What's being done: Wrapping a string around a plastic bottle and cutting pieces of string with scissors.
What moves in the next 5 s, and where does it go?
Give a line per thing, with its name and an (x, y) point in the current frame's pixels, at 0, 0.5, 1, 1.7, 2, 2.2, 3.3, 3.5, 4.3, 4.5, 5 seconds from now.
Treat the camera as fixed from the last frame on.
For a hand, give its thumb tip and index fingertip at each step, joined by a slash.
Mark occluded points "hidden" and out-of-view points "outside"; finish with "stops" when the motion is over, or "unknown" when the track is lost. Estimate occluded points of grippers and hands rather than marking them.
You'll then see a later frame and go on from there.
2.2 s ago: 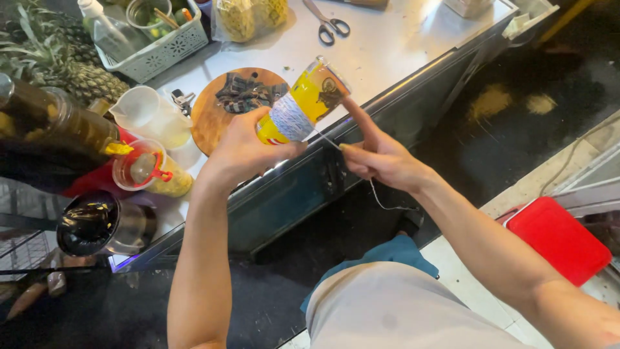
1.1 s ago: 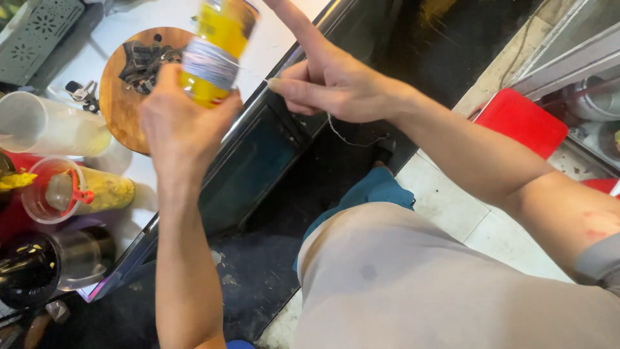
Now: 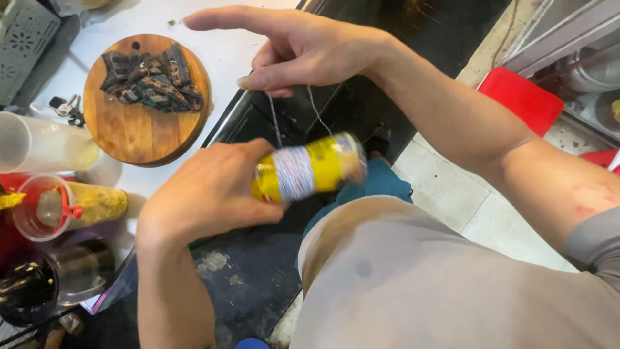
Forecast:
yellow plastic bottle wrapped with white string: (302, 171) (275, 132) (187, 43) (187, 34) (281, 118) (241, 88) (187, 38) (278, 124) (277, 111) (192, 64) (276, 133)
left hand: (265, 208)/(257, 170) (261, 176)/(261, 131) (254, 103)/(256, 71) (220, 90)/(174, 70) (261, 166)/(247, 120) (247, 127)/(206, 101) (207, 110)/(191, 82) (247, 168)/(242, 131) (252, 156)/(230, 130) (206, 110)/(171, 97) (255, 178)/(242, 134)
right hand: (252, 88)/(200, 19) (271, 75)/(231, 8) (294, 63)/(257, 2) (257, 84)/(229, 12) (228, 43)/outside (218, 45)/outside (265, 94)/(237, 42) (231, 60)/outside (211, 64)/(148, 4) (231, 88)/(176, 20) (221, 60)/outside

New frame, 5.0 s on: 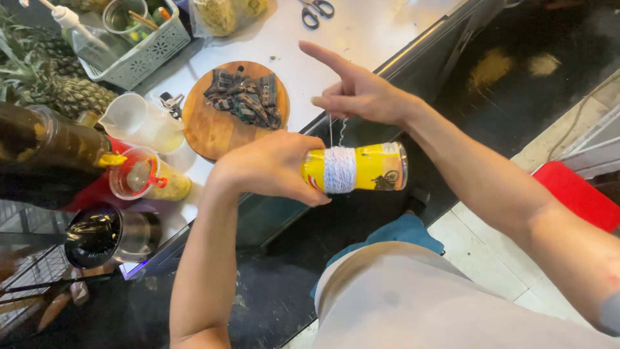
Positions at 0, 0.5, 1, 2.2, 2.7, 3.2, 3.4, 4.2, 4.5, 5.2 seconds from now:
yellow plastic bottle wrapped with white string: (347, 170) (272, 91) (198, 127) outside hidden hidden hidden hidden hidden hidden
left hand: (322, 201)/(316, 164) (292, 124)/(270, 105) (185, 146)/(214, 137) outside unknown
right hand: (320, 104)/(303, 43) (339, 141)/(321, 90) (296, 121)/(271, 104) outside unknown

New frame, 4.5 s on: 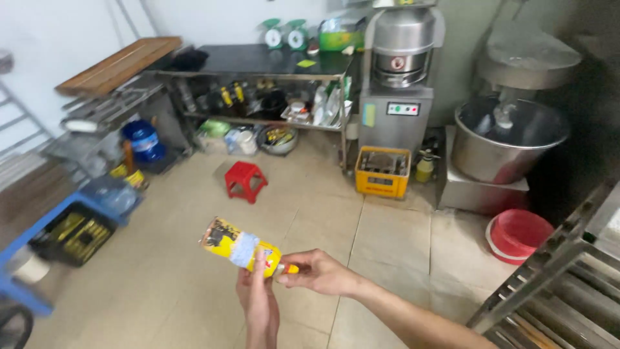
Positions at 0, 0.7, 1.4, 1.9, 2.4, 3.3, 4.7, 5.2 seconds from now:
yellow plastic bottle wrapped with white string: (245, 250) (316, 42) (329, 0) outside outside hidden hidden hidden
left hand: (260, 257)/(261, 246) (271, 168)/(271, 169) (292, 87)/(292, 85) unknown
right hand: (284, 279)/(274, 269) (327, 62)/(323, 70) (334, 15)/(333, 20) outside outside (321, 106)/(329, 113) unknown

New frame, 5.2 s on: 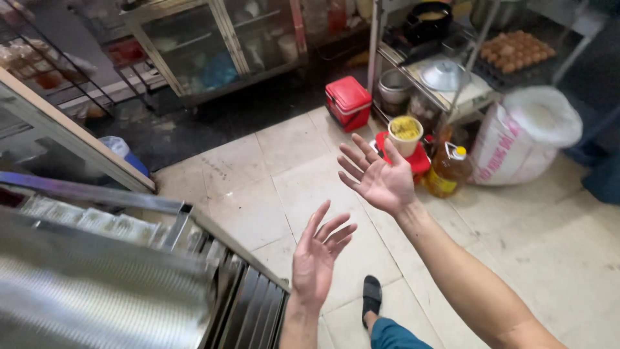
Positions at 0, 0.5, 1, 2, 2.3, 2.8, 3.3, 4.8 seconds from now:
left hand: (315, 225)/(327, 202) (233, 131)/(243, 127) (242, 6)/(257, 6) outside outside outside outside outside
right hand: (387, 140)/(355, 136) (280, 20)/(260, 32) outside outside outside outside outside outside

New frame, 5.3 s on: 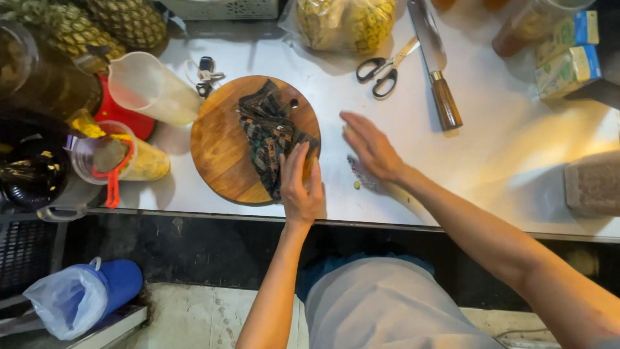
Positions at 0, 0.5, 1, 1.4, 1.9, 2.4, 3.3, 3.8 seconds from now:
small pile of string scraps: (356, 174) (356, 174) (356, 174) (356, 174) hidden hidden (255, 270) outside
left hand: (317, 164)/(310, 143) (290, 169)/(280, 147) (285, 166)/(275, 147) (262, 202)/(257, 180) (293, 251)/(281, 231) (297, 242)/(280, 229) (228, 316)/(211, 294) outside
right hand: (346, 135)/(340, 114) (304, 111)/(296, 98) (305, 116)/(290, 100) (404, 179)/(388, 155) (305, 192)/(317, 161) (315, 210)/(298, 200) (236, 260)/(207, 293) outside

